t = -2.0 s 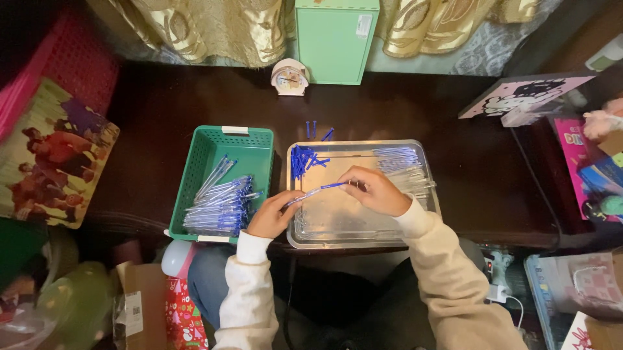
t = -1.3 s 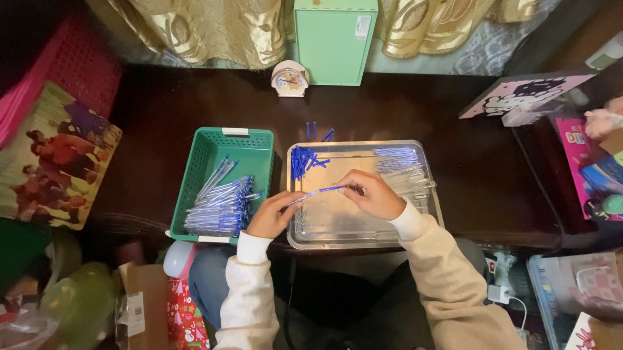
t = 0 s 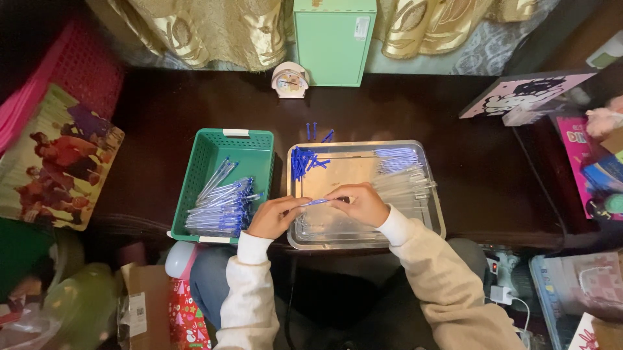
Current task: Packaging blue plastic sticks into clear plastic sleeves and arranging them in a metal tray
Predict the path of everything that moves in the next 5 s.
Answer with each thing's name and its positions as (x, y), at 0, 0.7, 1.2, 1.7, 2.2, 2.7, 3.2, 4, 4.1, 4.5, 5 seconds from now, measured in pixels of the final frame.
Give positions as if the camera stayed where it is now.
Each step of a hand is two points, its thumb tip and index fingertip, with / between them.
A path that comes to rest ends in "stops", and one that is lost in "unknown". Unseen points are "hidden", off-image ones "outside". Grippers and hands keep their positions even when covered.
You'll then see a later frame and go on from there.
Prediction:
clear plastic pen barrel: (294, 207) (294, 203) (229, 204) (229, 202) hidden hidden hidden hidden hidden hidden hidden
blue plastic stick: (317, 201) (316, 198) (250, 201) (251, 198) (253, 198) (253, 198) (253, 198) hidden hidden hidden hidden
left hand: (304, 209)/(311, 201) (304, 208)/(309, 200) (233, 209)/(235, 204) (222, 212)/(227, 208) (213, 223)/(220, 209) (314, 201)/(320, 195) (421, 234)/(417, 220) (412, 235)/(413, 228) (413, 236)/(410, 231) (408, 240)/(407, 230) (335, 210)/(349, 196)
right hand: (328, 203)/(325, 199) (334, 198)/(330, 189) (363, 173)/(361, 170) (372, 168)/(370, 166) (381, 162)/(378, 160) (379, 163)/(377, 161) (383, 163)/(380, 162) (383, 165)/(379, 163) (381, 165)/(377, 164) (380, 166)/(375, 165) (350, 202)/(344, 193)

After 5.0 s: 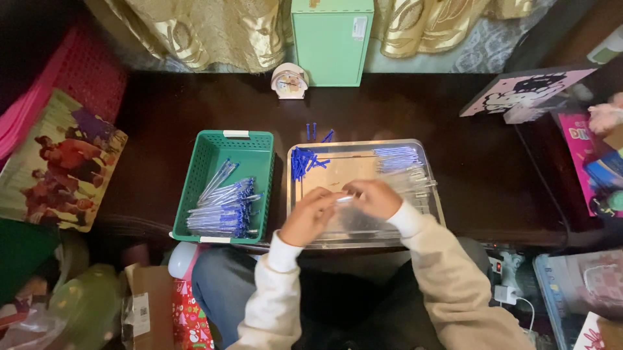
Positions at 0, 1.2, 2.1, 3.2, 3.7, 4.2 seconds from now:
clear plastic pen barrel: (332, 202) (280, 194) (283, 195) (283, 194) (282, 198) (287, 200)
left hand: (333, 209)/(347, 194) (295, 193)/(297, 187) (299, 198)/(300, 191) (297, 198)/(302, 190) (297, 201)/(301, 195) (302, 204)/(306, 201)
right hand: (349, 201)/(343, 192) (316, 239)/(316, 235) (315, 238)/(315, 232) (320, 233)/(320, 232) (320, 215)/(315, 212) (314, 200)/(310, 196)

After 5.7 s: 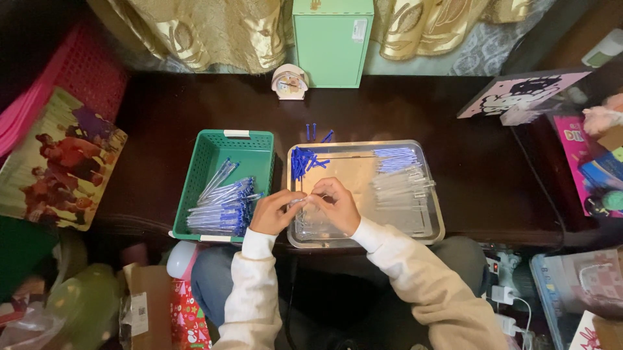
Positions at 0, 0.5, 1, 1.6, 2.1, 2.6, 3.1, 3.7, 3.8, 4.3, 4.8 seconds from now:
thin blue-tipped pen refill: hidden hidden hidden hidden hidden hidden hidden (360, 175) (350, 180) (326, 192) (322, 193)
right hand: (309, 196)/(316, 186) (396, 166)/(397, 153) (410, 172)/(405, 162) (404, 162)/(401, 157) (405, 163)/(401, 160) (406, 164)/(402, 161) (410, 162)/(408, 159) (364, 178)/(359, 172) (355, 183)/(349, 179) (331, 195)/(327, 192) (327, 195)/(323, 192)

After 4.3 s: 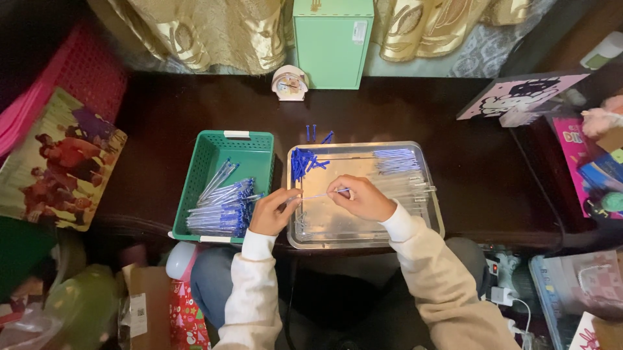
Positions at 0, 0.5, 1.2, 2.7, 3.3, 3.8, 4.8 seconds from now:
blue plastic stick: hidden hidden hidden (323, 162) (326, 161) (325, 185) (314, 199)
right hand: (331, 196)/(328, 193) (328, 196)/(323, 193) (324, 192)/(322, 180) (330, 167)/(327, 165) (332, 163)/(325, 158) (333, 186)/(329, 183) (325, 198)/(322, 197)

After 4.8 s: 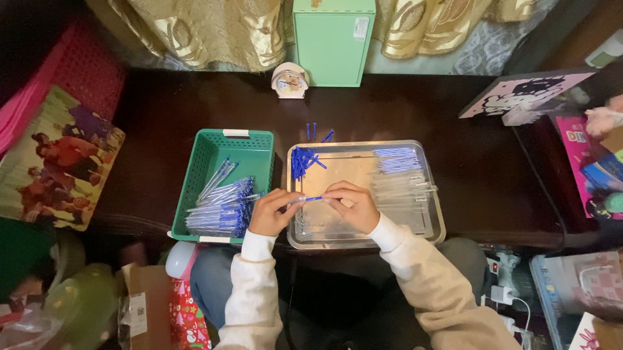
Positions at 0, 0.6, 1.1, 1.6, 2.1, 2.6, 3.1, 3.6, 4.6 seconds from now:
clear plastic pen barrel: (288, 200) (289, 201) (289, 201) (289, 204) (289, 205) (288, 205) (285, 202) (217, 206) (225, 204)
blue plastic stick: (313, 198) (315, 196) (314, 197) (311, 201) (306, 204) (304, 205) (304, 198) (238, 197) (249, 199)
left hand: (303, 202)/(305, 197) (303, 203)/(304, 198) (304, 204)/(306, 198) (302, 207)/(304, 198) (304, 210)/(307, 203) (308, 210)/(309, 204) (300, 202)/(306, 198) (234, 214)/(243, 208) (216, 226)/(226, 208)
right hand: (325, 198)/(321, 197) (326, 197)/(323, 194) (328, 198)/(322, 196) (322, 203)/(317, 202) (317, 207)/(314, 206) (318, 208)/(314, 207) (363, 177)/(362, 170) (439, 147)/(447, 141) (439, 147)/(451, 138)

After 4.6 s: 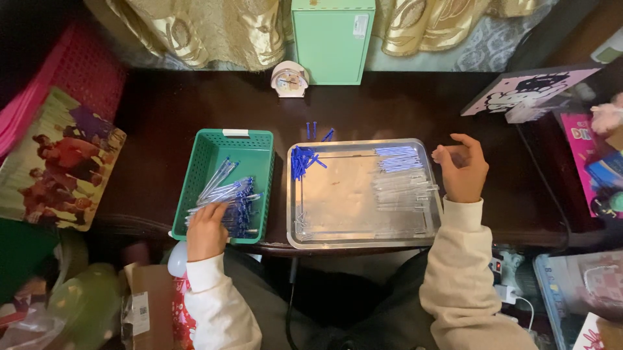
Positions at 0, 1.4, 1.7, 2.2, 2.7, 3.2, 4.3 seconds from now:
clear plastic pen barrel: hidden hidden hidden hidden (311, 187) (281, 190) (286, 194)
left hand: (218, 225)/(227, 207) (413, 195)/(414, 191) (412, 196)/(411, 197) (392, 200)/(387, 195) (310, 193)/(313, 187) (300, 192)/(299, 186) (301, 197)/(299, 190)
right hand: (440, 145)/(452, 136) (443, 150)/(448, 142) (443, 150)/(447, 142) (431, 153)/(435, 145) (364, 195)/(359, 188) (314, 222)/(309, 215) (306, 217)/(307, 215)

